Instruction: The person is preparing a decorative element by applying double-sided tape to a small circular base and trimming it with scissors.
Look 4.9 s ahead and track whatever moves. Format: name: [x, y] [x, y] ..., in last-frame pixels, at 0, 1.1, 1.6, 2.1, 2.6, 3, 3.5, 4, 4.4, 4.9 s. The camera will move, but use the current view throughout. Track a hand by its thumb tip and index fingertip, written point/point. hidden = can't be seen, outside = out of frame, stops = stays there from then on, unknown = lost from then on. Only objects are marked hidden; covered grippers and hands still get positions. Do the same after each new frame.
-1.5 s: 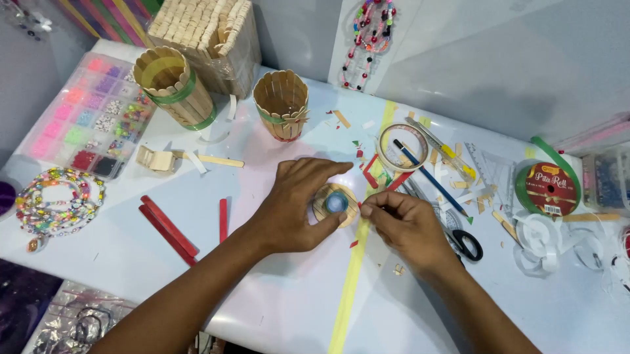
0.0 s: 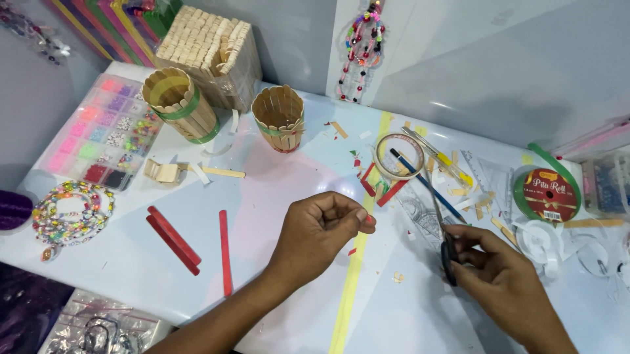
black-handled scissors: [444, 236] [390, 252] [388, 251] [387, 251] [387, 249] [387, 246] [425, 235] [454, 228] [458, 223] [458, 223]
tiny red craft-stick piece: [369, 219] [378, 217] [379, 218] [377, 217] [378, 216] [378, 216] [378, 217] [349, 217] [367, 232] [374, 241]
left hand: [361, 215]/[363, 221] [373, 213]/[375, 222] [372, 212]/[374, 222] [371, 213]/[375, 223] [371, 211]/[374, 221] [372, 210]/[375, 220] [372, 214]/[374, 221] [343, 212]/[346, 220] [364, 227]/[366, 235] [364, 227]/[366, 231]
right hand: [453, 269]/[444, 231] [390, 283]/[380, 242] [386, 282]/[379, 241] [387, 283]/[380, 242] [386, 279]/[379, 239] [384, 280]/[380, 239] [417, 259]/[428, 219] [466, 262]/[468, 238] [398, 246]/[394, 241] [377, 246]/[376, 251]

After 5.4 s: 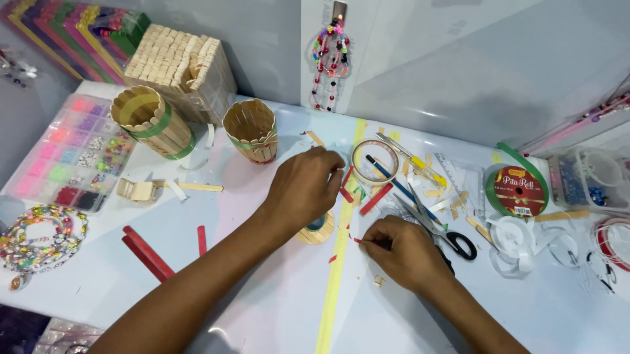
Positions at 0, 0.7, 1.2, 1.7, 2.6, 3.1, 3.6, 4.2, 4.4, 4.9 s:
roll of white double-sided tape: [374, 162] [378, 153] [374, 160] [339, 156] [355, 176] [350, 183] [355, 204] [347, 238] [348, 242] [347, 257]
tiny red craft-stick piece: [357, 241] [359, 241] [359, 241] [356, 240] [383, 211] [362, 246] [361, 251] [387, 202] [378, 201] [372, 203]
left hand: [333, 170]/[338, 170] [341, 170]/[339, 169] [386, 172]/[383, 179] [352, 180]/[357, 185] [354, 195]/[364, 194] [352, 194]/[361, 192] [349, 193]/[362, 195] [350, 193]/[366, 214] [353, 197]/[367, 221] [356, 211]/[368, 212]
right hand: [362, 244]/[369, 250] [378, 172]/[377, 167] [382, 190]/[379, 186] [364, 242]/[357, 237] [392, 220]/[386, 211] [366, 241]/[362, 237] [367, 245]/[360, 241] [395, 209]/[390, 201] [387, 204]/[379, 198] [378, 206]/[372, 208]

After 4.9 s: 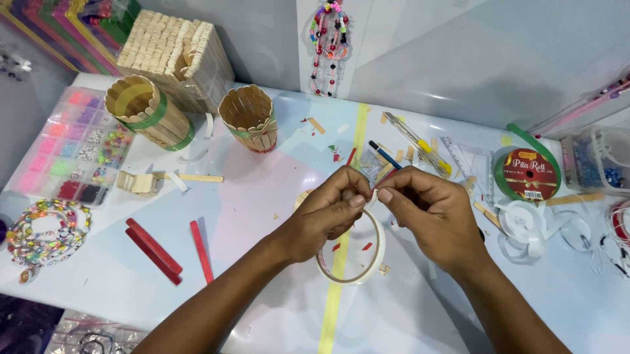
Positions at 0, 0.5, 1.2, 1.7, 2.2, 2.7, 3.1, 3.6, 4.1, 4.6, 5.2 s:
roll of white double-sided tape: [349, 246] [342, 248] [337, 242] [340, 244] [344, 247] [347, 248] [347, 248] [347, 248] [353, 247] [354, 246] [353, 240]
tiny red craft-stick piece: [375, 190] hidden hidden [382, 226] [381, 196] [378, 199] [375, 197] [374, 197] [376, 195] stops
left hand: [359, 198]/[372, 199] [357, 198]/[367, 200] [354, 189]/[350, 199] [356, 194]/[357, 198] [361, 199]/[364, 201] [363, 199]/[366, 204] [364, 200]/[367, 204] [364, 200]/[371, 202] [366, 201]/[372, 203] [365, 203]/[371, 201] [363, 200]/[368, 198]
right hand: [382, 193]/[375, 195] [385, 191]/[375, 194] [372, 248]/[363, 243] [384, 233]/[383, 232] [391, 200]/[388, 196] [385, 204]/[385, 198] [383, 200]/[383, 197] [381, 198]/[383, 195] [383, 199]/[387, 192] [389, 202]/[384, 185] [391, 194]/[391, 187]

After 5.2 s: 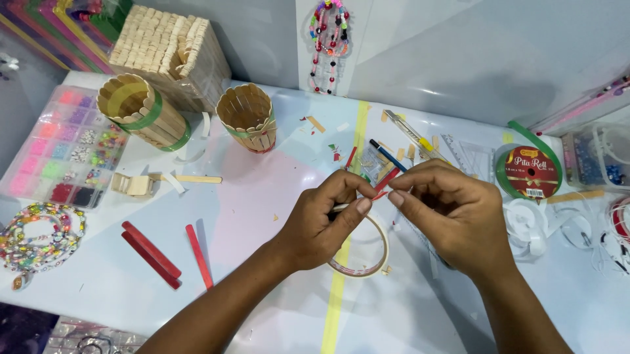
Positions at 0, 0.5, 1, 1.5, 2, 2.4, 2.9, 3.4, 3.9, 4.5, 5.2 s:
roll of white double-sided tape: [355, 243] [356, 240] [356, 241] [356, 241] [356, 240] [357, 238] [358, 238] [357, 238] [356, 245] [351, 224] [372, 199]
tiny red craft-stick piece: [381, 195] [378, 197] [378, 197] [375, 196] [375, 195] [375, 194] [375, 193] [376, 194] [376, 200] [346, 181] [354, 179]
left hand: [366, 202]/[370, 199] [364, 197]/[368, 198] [363, 196]/[367, 198] [363, 196]/[367, 198] [362, 196]/[366, 198] [362, 195]/[366, 199] [363, 196]/[371, 196] [364, 199]/[372, 197] [362, 198]/[369, 204] [338, 174]/[348, 179] [353, 182]/[353, 184]
right hand: [393, 196]/[393, 188] [386, 201]/[389, 202] [388, 198]/[390, 203] [384, 197]/[385, 201] [383, 197]/[384, 199] [382, 194]/[384, 196] [381, 194]/[385, 196] [382, 195]/[380, 191] [384, 198]/[382, 200] [371, 214]/[363, 218] [375, 218]/[371, 217]

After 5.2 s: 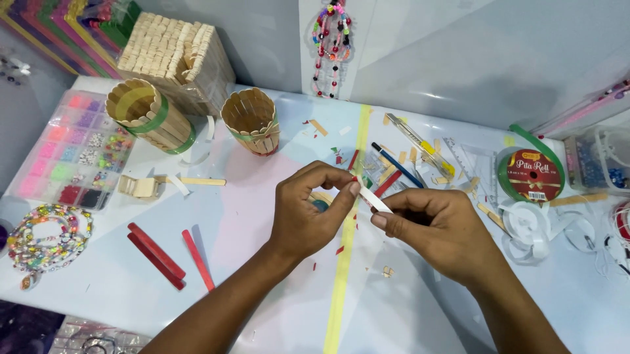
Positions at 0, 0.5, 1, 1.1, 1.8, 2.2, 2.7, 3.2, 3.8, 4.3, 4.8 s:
black-handled scissors: [442, 211] [442, 211] [442, 211] [442, 211] [442, 218] [445, 219] [444, 222] [480, 226] [397, 272] [387, 253] [386, 248]
roll of white double-sided tape: [373, 201] [371, 199] [375, 209] [374, 208] [380, 206] [378, 213] [376, 211] [379, 210] [383, 212] stops
tiny red craft-stick piece: [355, 180] [346, 182] hidden hidden hidden hidden hidden hidden hidden hidden [374, 195]
left hand: [354, 184]/[354, 186] [346, 185]/[350, 185] [358, 190]/[360, 200] [358, 189]/[360, 197] [362, 190]/[365, 195] [363, 189]/[365, 193] [362, 187]/[366, 192] [362, 187]/[366, 192] [360, 187]/[366, 191] [366, 190]/[367, 197] [372, 195]/[370, 200]
right hand: [376, 219]/[372, 218] [385, 226]/[378, 218] [377, 237]/[376, 236] [378, 236]/[376, 234] [447, 242]/[458, 216] [455, 253]/[458, 219] [455, 253]/[452, 227] [488, 252]/[476, 222] [402, 294]/[385, 279] [385, 272]/[376, 254] [383, 267]/[369, 245]

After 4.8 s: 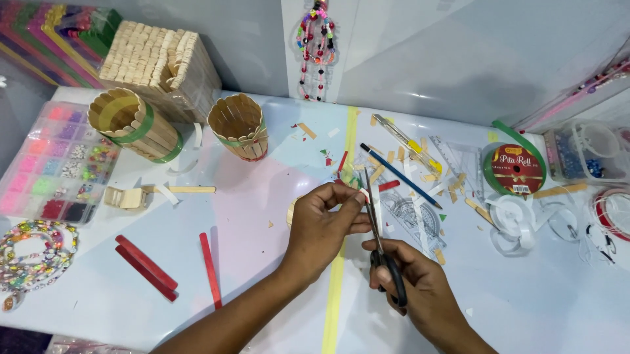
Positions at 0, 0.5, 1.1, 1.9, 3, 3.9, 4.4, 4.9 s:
black-handled scissors: [380, 248] [379, 244] [379, 242] [380, 244] [384, 255] [383, 261] stops
roll of white double-sided tape: [377, 209] [378, 209] [376, 209] [377, 210] [375, 217] [377, 225] stops
tiny red craft-stick piece: [365, 196] [366, 195] [366, 196] [367, 198] [367, 215] [361, 221] [358, 225] [358, 225]
left hand: [363, 196]/[362, 200] [365, 199]/[365, 201] [365, 199]/[368, 201] [363, 200]/[366, 203] [360, 211]/[365, 214] [352, 218]/[357, 221] stops
right hand: [377, 267]/[363, 246] [376, 265]/[365, 239] [375, 266]/[367, 241] [375, 271]/[367, 244] [384, 281]/[371, 255] [382, 285]/[366, 263] [383, 291]/[367, 269] [382, 294]/[368, 268]

